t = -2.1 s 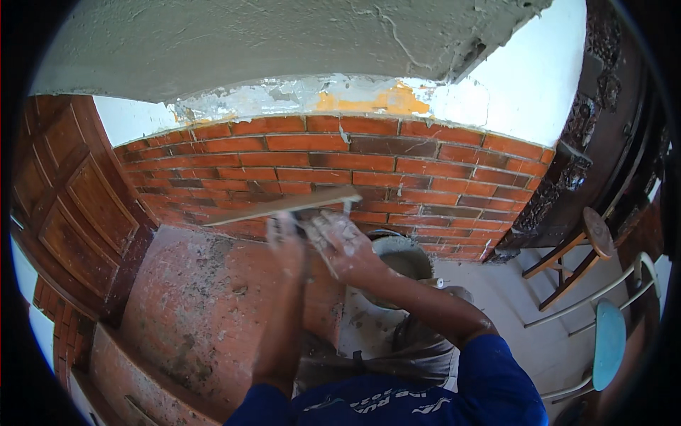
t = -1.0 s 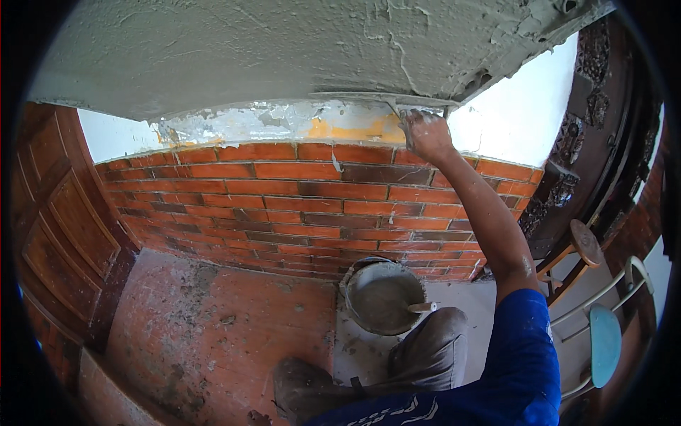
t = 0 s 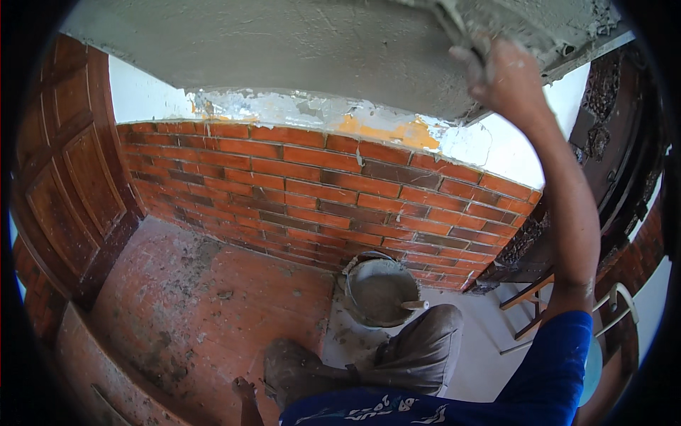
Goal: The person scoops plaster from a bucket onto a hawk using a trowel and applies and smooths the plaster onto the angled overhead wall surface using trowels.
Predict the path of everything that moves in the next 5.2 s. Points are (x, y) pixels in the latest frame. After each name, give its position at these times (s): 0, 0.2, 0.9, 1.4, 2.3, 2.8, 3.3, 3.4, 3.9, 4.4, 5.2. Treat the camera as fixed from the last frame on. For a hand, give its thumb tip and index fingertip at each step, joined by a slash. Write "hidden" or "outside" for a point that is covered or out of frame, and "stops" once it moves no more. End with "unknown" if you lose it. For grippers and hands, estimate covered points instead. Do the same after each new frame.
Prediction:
rectangular steel plastering trowel: (481, 23) (520, 1) (368, 102) (362, 30) (399, 118) (381, 37) (353, 96) (343, 84) (300, 17) (232, 63) (196, 68)
left hand: (239, 378)/(241, 377) (235, 384)/(238, 384) (168, 409)/(159, 407) (181, 415)/(169, 415) (197, 372)/(183, 366) (284, 330)/(273, 323) (284, 333)/(276, 329) (283, 334)/(276, 330) (275, 327)/(270, 326) (273, 325)/(269, 325) (270, 330)/(270, 332)
right hand: (461, 54)/(477, 42) (487, 28)/(505, 11) (385, 135)/(388, 121) (361, 68)/(377, 55) (407, 136)/(413, 129) (388, 77)/(409, 70) (365, 123)/(374, 117) (352, 115)/(361, 109) (307, 63)/(325, 56) (244, 81)/(253, 70) (191, 94)/(202, 83)

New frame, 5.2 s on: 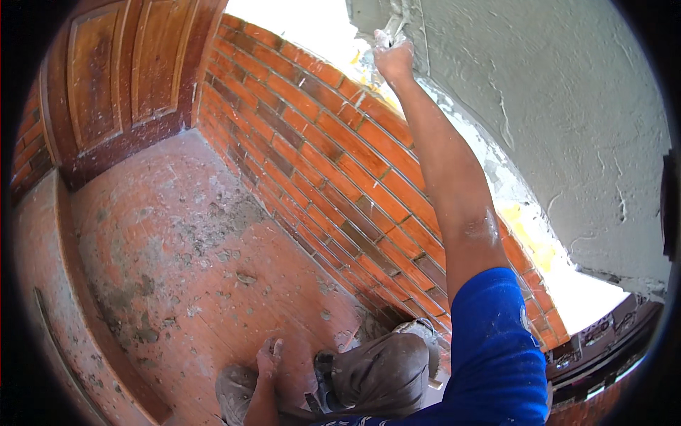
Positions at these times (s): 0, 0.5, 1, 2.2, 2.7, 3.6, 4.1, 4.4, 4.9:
rectangular steel plastering trowel: (402, 19) (526, 108) (608, 229) hidden (499, 149) (451, 85) (589, 52) outside (482, 4)
right hand: (375, 41)/(393, 41) (499, 133)/(499, 139) (579, 251)/(572, 252) (656, 271)/(658, 259) (492, 171)/(500, 175) (440, 110)/(453, 111) (553, 69)/(552, 92) (419, 37)/(432, 45) (444, 23)/(456, 30)

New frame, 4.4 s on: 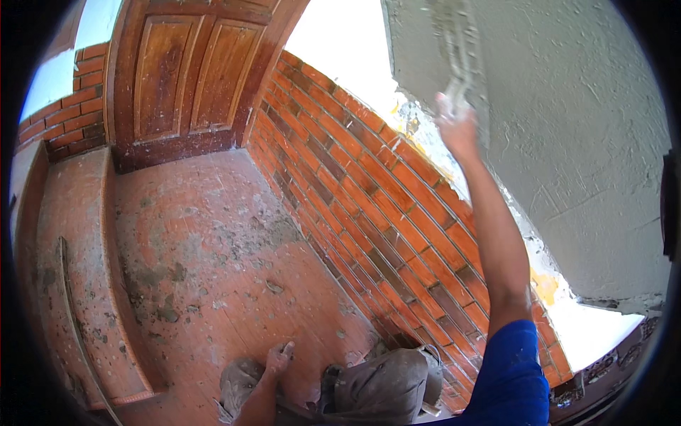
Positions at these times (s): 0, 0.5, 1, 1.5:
rectangular steel plastering trowel: (462, 62) (493, 66) (597, 268) (374, 331)
left hand: (291, 344)/(293, 350) (283, 344)/(285, 350) (305, 350)/(308, 356) (381, 336)/(385, 337)
right hand: (443, 96)/(454, 101) (463, 84)/(473, 89) (560, 297)/(554, 300) (393, 357)/(394, 346)

